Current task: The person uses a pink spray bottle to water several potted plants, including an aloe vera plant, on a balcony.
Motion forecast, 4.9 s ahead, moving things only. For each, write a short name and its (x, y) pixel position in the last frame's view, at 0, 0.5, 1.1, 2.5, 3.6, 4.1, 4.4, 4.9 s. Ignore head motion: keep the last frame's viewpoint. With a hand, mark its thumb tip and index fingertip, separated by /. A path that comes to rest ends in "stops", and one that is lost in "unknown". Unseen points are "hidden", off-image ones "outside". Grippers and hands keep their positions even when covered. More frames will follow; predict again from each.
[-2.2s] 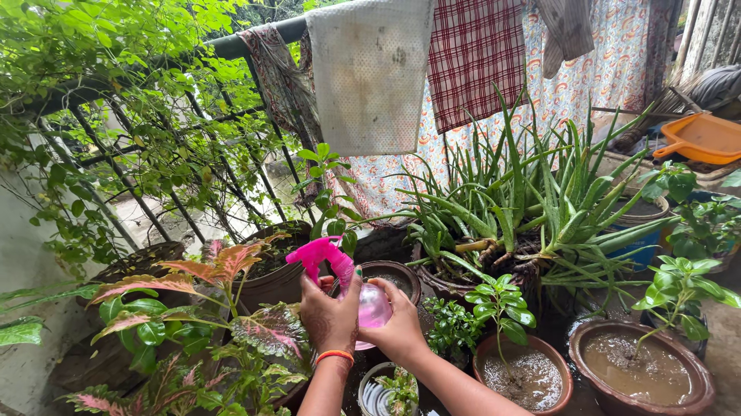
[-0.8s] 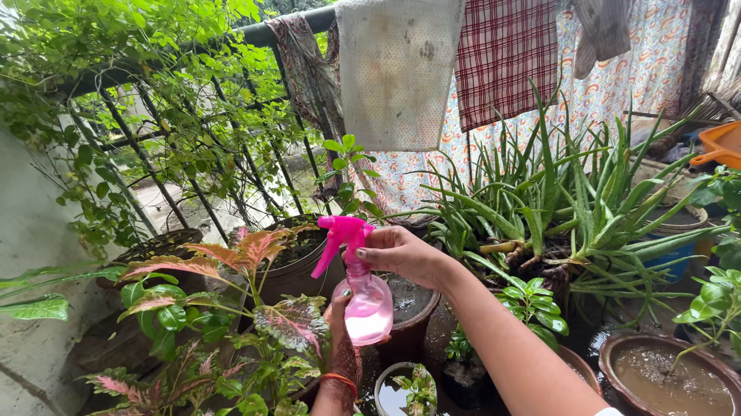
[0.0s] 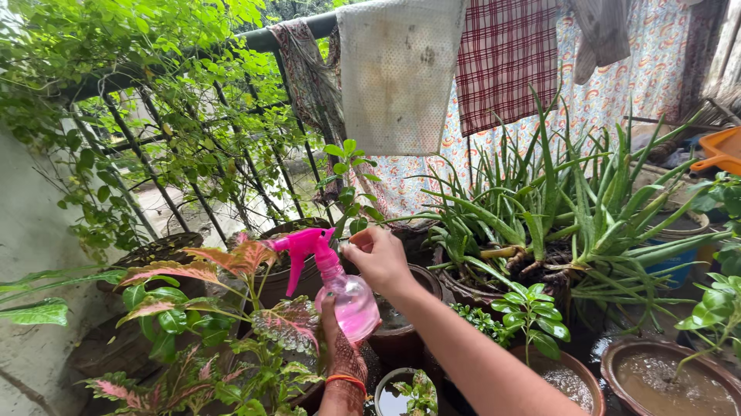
pink spray bottle: (339, 289) (364, 293) (367, 298) (375, 301) (394, 309) (399, 307) stops
left hand: (340, 287)/(350, 279) (345, 294)/(358, 286) (344, 291)/(359, 279) (386, 311)/(368, 314) (372, 289)/(384, 297) (380, 292)/(394, 312) stops
right hand: (347, 242)/(358, 243) (338, 263)/(359, 248) (340, 262)/(364, 250) (335, 256)/(362, 254) (358, 255)/(378, 261) (355, 261)/(371, 258) (367, 260)/(382, 263) (360, 263)/(378, 264)

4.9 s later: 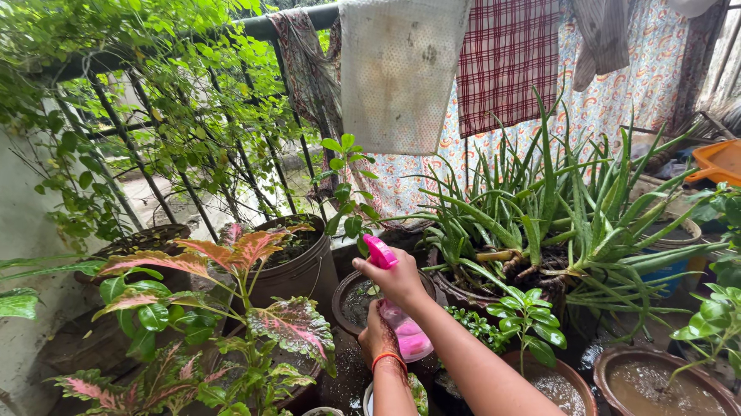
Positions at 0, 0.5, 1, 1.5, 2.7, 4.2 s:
pink spray bottle: (397, 314) (394, 320) (392, 315) (396, 318) (406, 317) (374, 316)
left hand: (378, 297)/(391, 318) (375, 301)/(389, 318) (373, 294)/(383, 317) (377, 297)/(384, 322) (385, 300)/(395, 323) (358, 302)/(364, 325)
right hand: (353, 266)/(372, 268) (355, 268)/(371, 270) (361, 257)/(372, 263) (368, 256)/(383, 265) (378, 261)/(392, 265) (338, 267)/(354, 271)

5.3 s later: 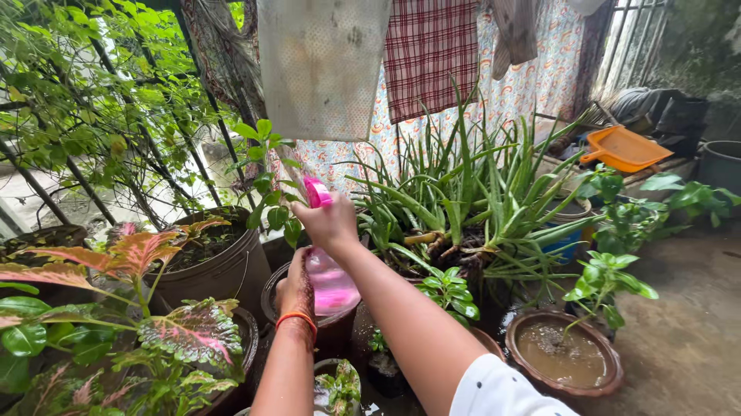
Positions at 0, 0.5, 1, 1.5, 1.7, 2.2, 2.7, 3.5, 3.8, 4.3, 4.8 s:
pink spray bottle: (323, 266) (320, 266) (338, 264) (343, 275) (344, 280) (324, 286) (265, 286) (28, 349) outside outside outside
left hand: (306, 248)/(312, 272) (302, 247)/(315, 259) (316, 248)/(329, 258) (322, 256)/(329, 275) (321, 257)/(332, 272) (296, 268)/(311, 278) (226, 276)/(249, 284) outside/(14, 351) outside outside outside
right hand: (287, 202)/(315, 213) (277, 199)/(303, 209) (287, 209)/(322, 211) (308, 212)/(335, 224) (301, 209)/(325, 226) (274, 227)/(307, 234) (201, 233)/(234, 235) outside outside outside unknown

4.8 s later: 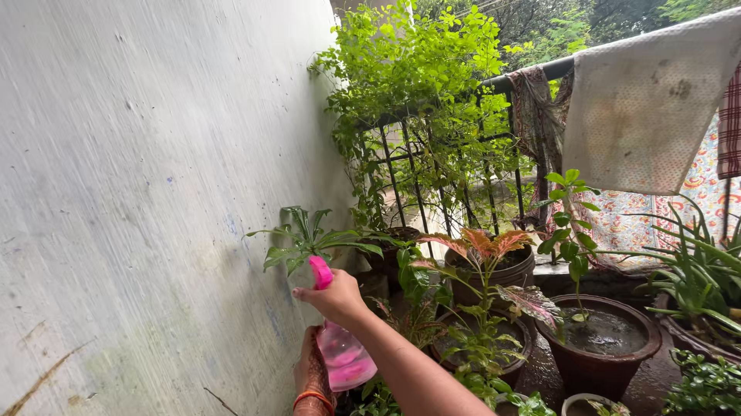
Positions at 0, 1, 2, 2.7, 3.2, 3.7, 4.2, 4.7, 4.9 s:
pink spray bottle: (338, 339) (363, 327) (386, 330) (488, 300) (545, 302) (606, 326) (602, 328) (598, 335) (595, 335)
left hand: (322, 331)/(339, 342) (346, 331)/(363, 338) (362, 305)/(379, 301) (462, 279)/(474, 285) (521, 281)/(531, 292) (585, 303)/(582, 327) (578, 305)/(581, 328) stops
right hand: (299, 296)/(322, 296) (319, 292)/(348, 291) (346, 280)/(367, 275) (461, 243)/(477, 243) (515, 251)/(535, 255) (580, 268)/(598, 276) (581, 268)/(599, 276) (579, 274)/(596, 282) (565, 281)/(588, 285)

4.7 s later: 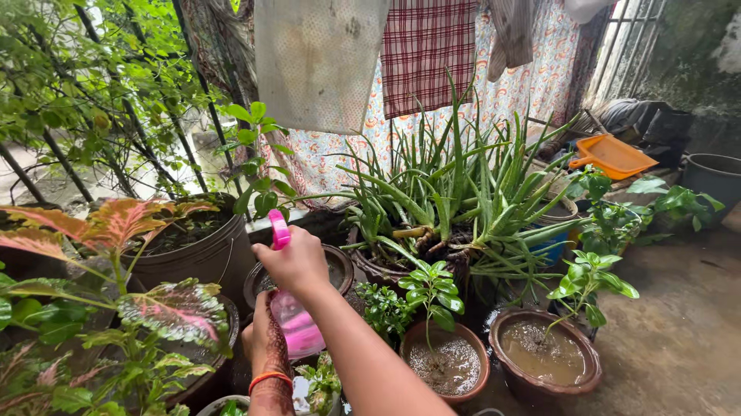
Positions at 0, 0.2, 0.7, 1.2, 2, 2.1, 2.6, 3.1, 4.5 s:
pink spray bottle: (292, 310) (286, 312) (287, 314) (296, 320) (300, 332) (298, 330) (295, 320) stops
left hand: (268, 288)/(280, 309) (270, 285)/(283, 307) (263, 294)/(280, 313) (267, 301)/(283, 324) (270, 314)/(284, 331) (271, 312)/(284, 330) (270, 301)/(282, 323) (259, 303)/(271, 326) (267, 303)/(277, 323)
right hand: (256, 244)/(280, 248) (236, 263)/(271, 255) (239, 262)/(267, 251) (262, 262)/(280, 258) (266, 275)/(284, 274) (262, 272)/(280, 270) (261, 262)/(278, 259) (261, 257)/(274, 262) (263, 264)/(279, 269)

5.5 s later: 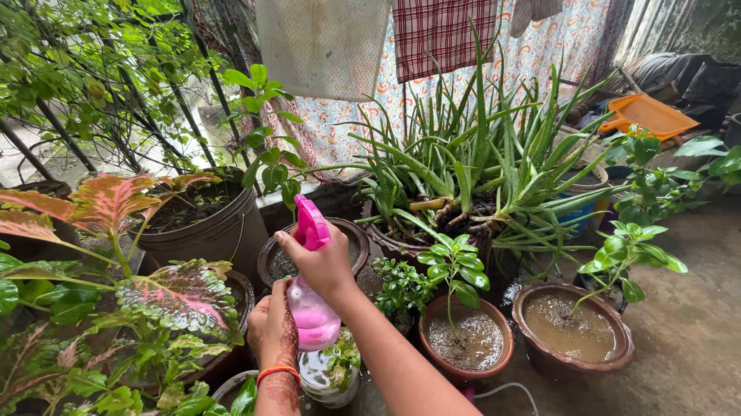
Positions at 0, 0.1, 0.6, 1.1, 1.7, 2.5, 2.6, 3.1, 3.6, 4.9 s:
pink spray bottle: (309, 299) (312, 297) (319, 267) (332, 255) (348, 243) (376, 249) (383, 245) (402, 254) (425, 254) (403, 254)
left hand: (285, 279)/(297, 303) (287, 278)/(298, 300) (293, 249)/(311, 256) (305, 238)/(321, 247) (322, 222)/(332, 244) (348, 226)/(360, 235) (358, 225)/(370, 232) (377, 227)/(392, 230) (404, 230)/(407, 243) (380, 230)/(381, 248)
right hand: (281, 235)/(299, 243) (277, 234)/(294, 234) (279, 203)/(302, 203) (281, 199)/(313, 190) (314, 176)/(333, 179) (328, 199)/(354, 188) (343, 182)/(369, 184) (350, 202)/(378, 196) (392, 195)/(416, 202) (365, 191)/(393, 197)

